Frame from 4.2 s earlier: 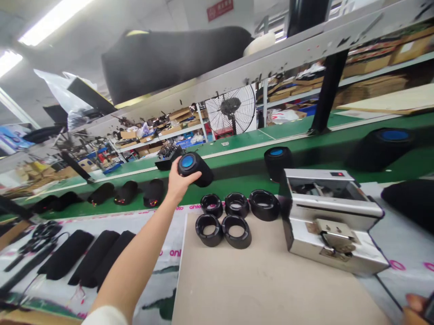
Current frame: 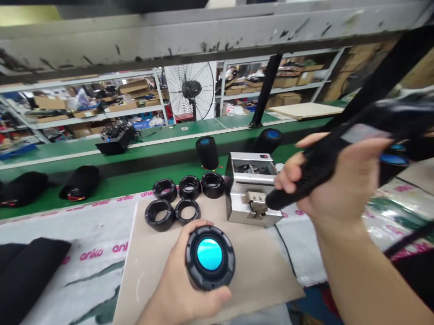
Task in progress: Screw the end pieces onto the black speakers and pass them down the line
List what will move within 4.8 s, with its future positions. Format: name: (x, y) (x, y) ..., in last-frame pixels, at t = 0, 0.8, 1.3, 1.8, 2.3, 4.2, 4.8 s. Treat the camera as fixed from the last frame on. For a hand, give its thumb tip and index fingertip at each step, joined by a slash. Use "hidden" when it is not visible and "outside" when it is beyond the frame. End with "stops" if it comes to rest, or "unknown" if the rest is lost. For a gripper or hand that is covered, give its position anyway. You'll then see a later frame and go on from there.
black speaker with blue end: (210, 258) (229, 258) (230, 260) (228, 257) stops
black plastic end ring: (210, 258) (229, 258) (230, 259) (228, 257) stops
black electric screwdriver: (342, 152) hidden hidden hidden (295, 164) hidden hidden
left hand: (228, 291)/(205, 225) (253, 305)/(225, 225) (255, 305)/(229, 230) (250, 299)/(226, 225) (247, 297)/(224, 224) (249, 296)/(225, 223) (255, 300)/(233, 226)

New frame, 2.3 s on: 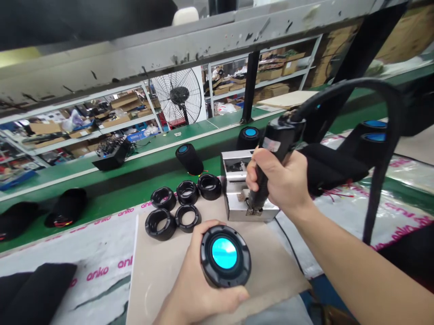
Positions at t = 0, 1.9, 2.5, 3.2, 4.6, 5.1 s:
black electric screwdriver: (271, 161) hidden (161, 168) (290, 147) (276, 171) (322, 138)
left hand: (247, 298)/(220, 227) (248, 296)/(221, 225) (253, 299)/(228, 227) (254, 305)/(218, 225) (249, 296)/(218, 224) (250, 299)/(219, 226)

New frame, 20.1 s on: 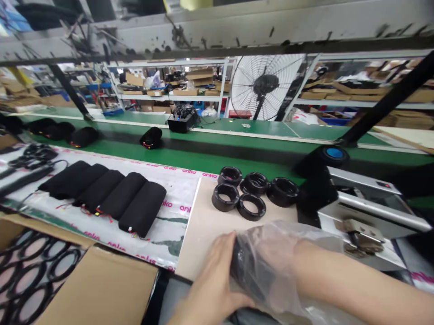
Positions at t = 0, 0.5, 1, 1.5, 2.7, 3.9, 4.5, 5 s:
clear plastic bag of black screws: (281, 271) (318, 273) (259, 266) (278, 260) (303, 247) (299, 247) (303, 249) (308, 256)
handful of black screws: hidden hidden hidden hidden hidden (397, 170) (370, 183) (350, 187)
left hand: (252, 297)/(234, 231) (302, 282)/(263, 224) (234, 243)/(215, 233) (250, 252)/(229, 234) (302, 226)/(266, 195) (278, 214)/(259, 206) (287, 213)/(263, 199) (306, 221)/(290, 187)

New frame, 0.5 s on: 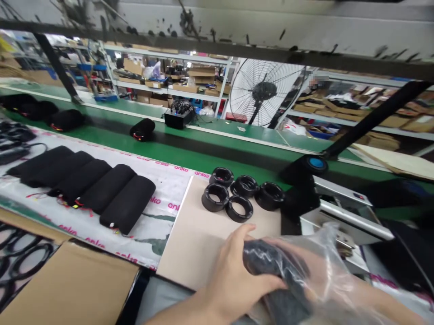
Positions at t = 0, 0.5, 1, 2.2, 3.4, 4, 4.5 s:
clear plastic bag of black screws: (298, 278) (243, 269) (261, 263) (288, 253) (282, 252) (286, 255) (291, 261)
handful of black screws: hidden hidden hidden hidden (376, 185) (351, 195) (332, 198)
left hand: (283, 286)/(250, 227) (221, 244)/(202, 233) (236, 255)/(216, 235) (290, 232)/(257, 199) (266, 219)/(248, 209) (276, 218)/(253, 202) (292, 228)/(280, 194)

